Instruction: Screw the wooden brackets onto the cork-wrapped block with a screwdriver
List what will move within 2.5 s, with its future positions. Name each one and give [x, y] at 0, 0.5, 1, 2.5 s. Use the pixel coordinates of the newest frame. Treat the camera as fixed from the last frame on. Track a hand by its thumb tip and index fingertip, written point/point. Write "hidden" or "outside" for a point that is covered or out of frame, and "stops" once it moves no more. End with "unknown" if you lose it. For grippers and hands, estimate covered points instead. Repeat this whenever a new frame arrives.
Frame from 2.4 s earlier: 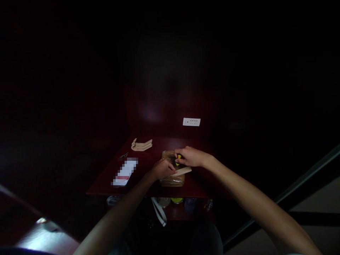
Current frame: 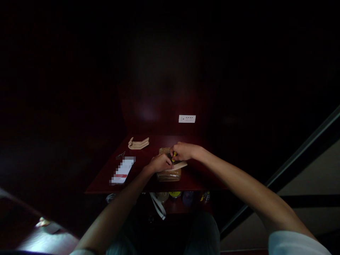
right hand: [175, 159]/[173, 157] [176, 159]/[173, 157] [176, 159]/[173, 157] [175, 164]/[178, 163]

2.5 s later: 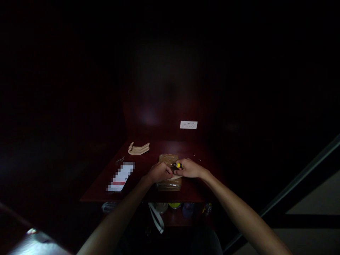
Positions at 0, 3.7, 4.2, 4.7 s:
right hand: [176, 171]/[179, 170] [174, 177]/[174, 174] stops

